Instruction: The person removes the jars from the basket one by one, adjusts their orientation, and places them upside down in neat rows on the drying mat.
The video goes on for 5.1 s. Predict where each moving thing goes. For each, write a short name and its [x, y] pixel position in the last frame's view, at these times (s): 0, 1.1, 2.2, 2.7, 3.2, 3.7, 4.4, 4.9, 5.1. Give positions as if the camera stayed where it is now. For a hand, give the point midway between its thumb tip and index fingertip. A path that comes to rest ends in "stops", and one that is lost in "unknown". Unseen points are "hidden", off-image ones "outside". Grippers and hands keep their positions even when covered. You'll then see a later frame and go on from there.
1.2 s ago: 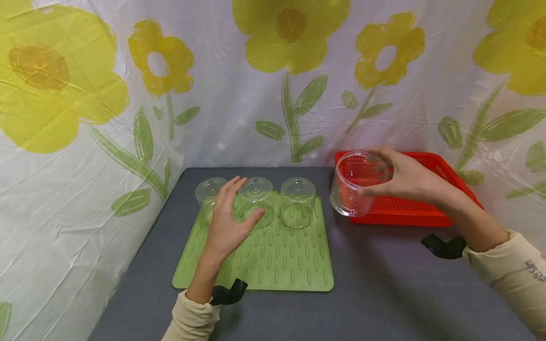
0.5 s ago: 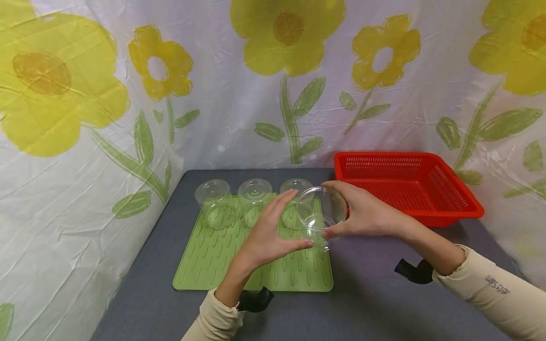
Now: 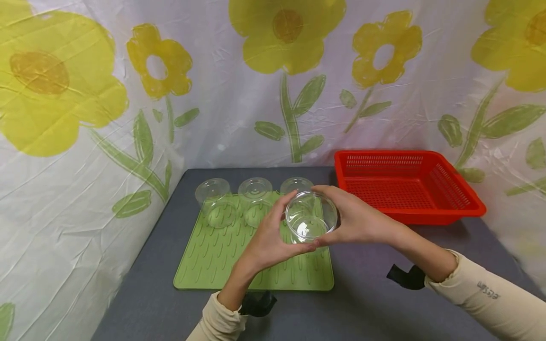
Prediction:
clear plastic jar: [311, 218] [298, 222] [301, 226] [301, 227] [301, 229] [301, 229] [309, 227] stops
left hand: [301, 218] [282, 217] [282, 217] [294, 224] [295, 225] [290, 225] [281, 221] stops
right hand: [307, 214] [301, 221] [301, 224] [301, 231] [300, 233] [304, 229] [320, 215] stops

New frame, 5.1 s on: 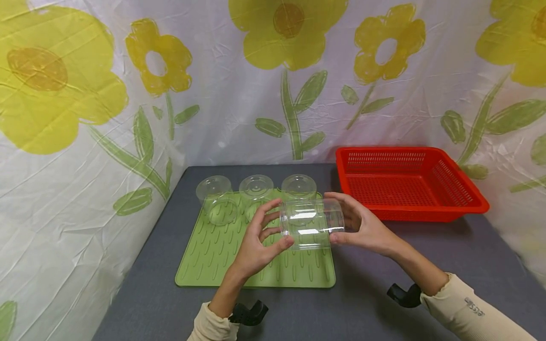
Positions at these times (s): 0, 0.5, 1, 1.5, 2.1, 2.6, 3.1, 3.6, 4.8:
clear plastic jar: [311, 224] [309, 223] [306, 226] [305, 228] [305, 227] [300, 226] [298, 222] [293, 223] hidden
left hand: [281, 217] [282, 219] [298, 228] [301, 232] [300, 232] [292, 226] [285, 225] [279, 226] unknown
right hand: [322, 214] [320, 214] [309, 220] [303, 224] [299, 224] [301, 219] [300, 218] [294, 219] unknown

